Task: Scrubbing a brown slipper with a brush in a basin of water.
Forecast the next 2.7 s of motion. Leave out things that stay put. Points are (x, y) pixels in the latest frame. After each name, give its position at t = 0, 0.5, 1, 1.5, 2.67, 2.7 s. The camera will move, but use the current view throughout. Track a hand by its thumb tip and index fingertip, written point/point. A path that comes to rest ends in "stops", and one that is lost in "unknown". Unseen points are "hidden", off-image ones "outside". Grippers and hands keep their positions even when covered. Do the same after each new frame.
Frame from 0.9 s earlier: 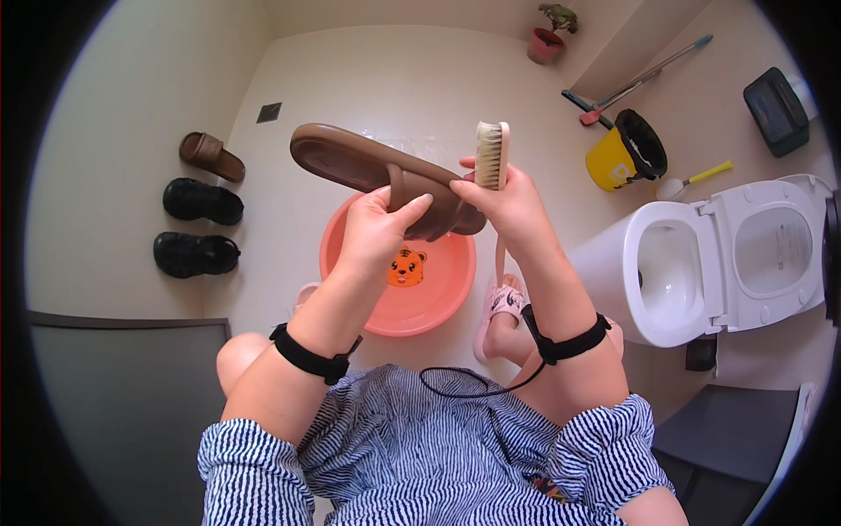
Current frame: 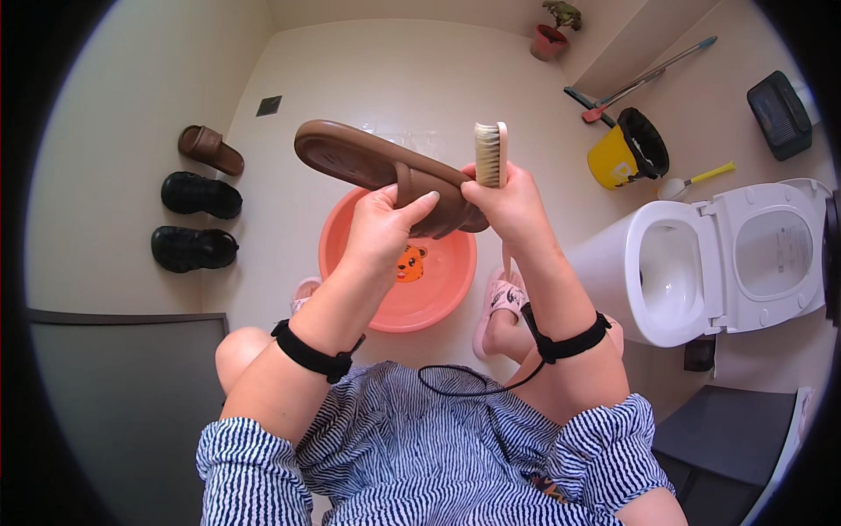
brown slipper: (390, 172) (404, 178) (471, 169) (457, 175) (439, 184) (439, 185)
pink long-handled scrub brush: (494, 171) (489, 173) (536, 151) (539, 153) (509, 154) (499, 159)
left hand: (435, 193)/(440, 191) (439, 208)/(437, 200) (456, 215)/(424, 144) (435, 205)/(431, 177) (413, 233)/(404, 167) (410, 235)/(403, 168)
right hand: (461, 183)/(465, 174) (456, 185)/(464, 176) (496, 148)/(503, 153) (507, 139)/(522, 140) (517, 163)/(521, 130) (504, 169)/(507, 134)

